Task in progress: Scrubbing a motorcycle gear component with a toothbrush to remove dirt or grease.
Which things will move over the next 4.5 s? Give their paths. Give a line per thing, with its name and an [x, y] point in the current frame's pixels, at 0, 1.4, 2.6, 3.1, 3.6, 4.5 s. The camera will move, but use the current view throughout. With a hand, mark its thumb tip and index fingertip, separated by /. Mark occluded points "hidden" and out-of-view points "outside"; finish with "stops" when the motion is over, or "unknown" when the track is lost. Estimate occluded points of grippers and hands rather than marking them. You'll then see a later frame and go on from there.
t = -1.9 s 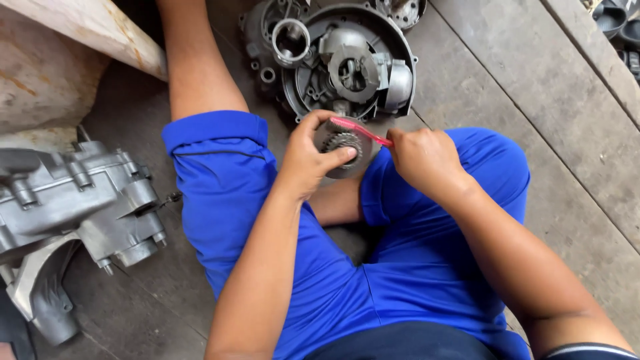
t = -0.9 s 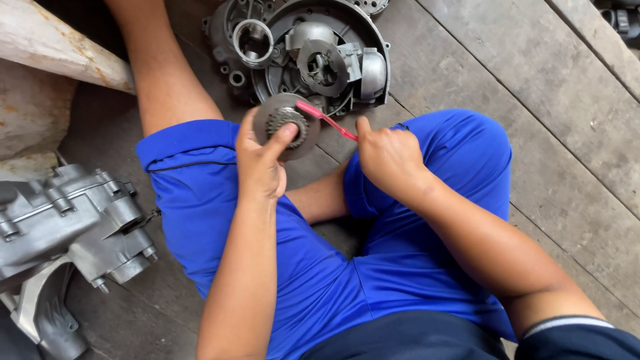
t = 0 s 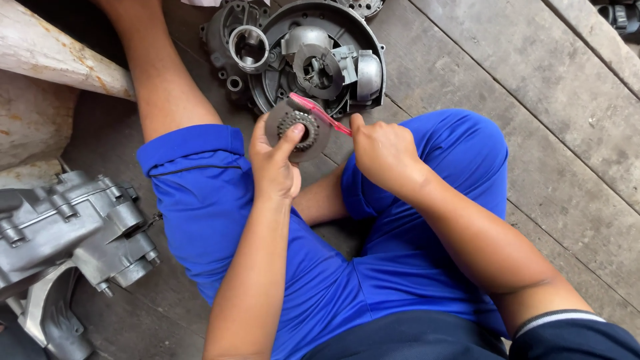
metal gear with disc: [297, 129] [280, 122] [274, 117] [279, 119] stops
pink-red toothbrush: [328, 118] [324, 132] [487, 135] [324, 112] [396, 81] [331, 105]
left hand: [296, 123]/[271, 111] [282, 116]/[265, 104] [282, 115]/[256, 102] [285, 121]/[264, 108] [279, 119]/[254, 106] [290, 122]/[262, 108]
right hand: [365, 138]/[365, 137] [340, 148]/[337, 139] [404, 136]/[390, 120] [342, 140]/[344, 136] [358, 125]/[346, 106] [336, 138]/[338, 136]

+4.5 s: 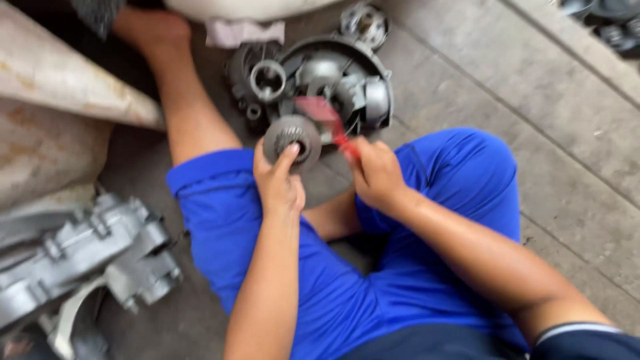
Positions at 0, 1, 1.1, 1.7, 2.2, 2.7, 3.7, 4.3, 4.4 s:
metal gear with disc: [292, 143] [294, 147] [298, 145] [301, 143] [293, 144] [297, 144] [292, 149] [300, 157] [305, 160]
pink-red toothbrush: [337, 132] [363, 122] [350, 131] [342, 130] [347, 137] [346, 143] [338, 146] stops
left hand: [300, 148]/[274, 136] [304, 149]/[278, 133] [306, 150]/[278, 130] [315, 148]/[289, 127] [310, 146]/[282, 132] [307, 146]/[278, 129] [298, 150]/[271, 137] [307, 158]/[285, 139] [314, 160]/[291, 138]
right hand: [343, 162]/[344, 160] [376, 152]/[361, 128] [385, 164]/[368, 148] [374, 139]/[368, 130] [372, 149]/[366, 150] [373, 161]/[356, 148] [361, 162]/[349, 151] stops

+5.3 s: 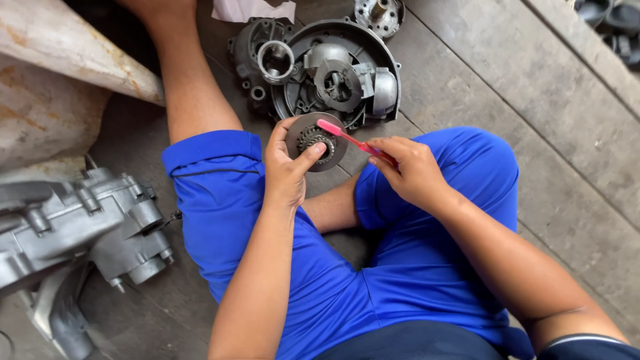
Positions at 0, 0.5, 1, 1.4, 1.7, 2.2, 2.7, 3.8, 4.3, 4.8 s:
metal gear with disc: [316, 141] [316, 139] [317, 142] [320, 142] [311, 140] [315, 140] [312, 137] [319, 156] [318, 150] [313, 135]
pink-red toothbrush: [355, 142] [355, 135] [353, 138] [359, 134] [353, 140] [357, 124] [356, 137] [363, 146] [356, 146] [361, 132]
left hand: [326, 144]/[304, 119] [329, 142]/[308, 115] [331, 142]/[311, 117] [332, 145]/[312, 120] [320, 140]/[297, 118] [327, 140]/[304, 117] [323, 138]/[300, 114] [338, 171]/[329, 133] [331, 158]/[310, 129] [319, 140]/[293, 123]
right hand: [370, 159]/[367, 144] [375, 150]/[372, 141] [374, 155]/[365, 149] [377, 148]/[372, 138] [371, 157]/[366, 149] [384, 150]/[368, 143] [376, 162]/[364, 154] [382, 166]/[373, 159] [383, 162]/[375, 155] [382, 150]/[372, 139]

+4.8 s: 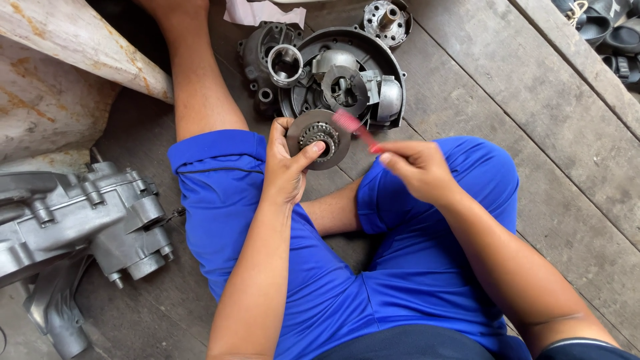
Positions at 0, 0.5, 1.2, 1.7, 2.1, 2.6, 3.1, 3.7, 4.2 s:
metal gear with disc: [318, 139] [315, 139] [331, 136] [324, 161] [322, 160] [323, 161] [323, 161] [339, 158] [328, 147]
pink-red toothbrush: [365, 137] [365, 143] [340, 116] [310, 176] [309, 174] [309, 176] [311, 175] [332, 139] [372, 115]
left hand: [324, 143]/[298, 127] [321, 141]/[301, 116] [330, 138]/[295, 117] [492, 241]/[467, 222] [475, 269]/[467, 226] [474, 270]/[462, 217] [473, 268]/[463, 234] [436, 235]/[418, 219] [335, 154]/[330, 139]
right hand: [386, 155]/[376, 145] [374, 173]/[365, 164] [347, 142]/[353, 150] [339, 166]/[339, 168] [336, 167]/[337, 168] [336, 167]/[338, 168] [336, 166]/[339, 168] [355, 153]/[361, 154] [370, 149]/[370, 133]

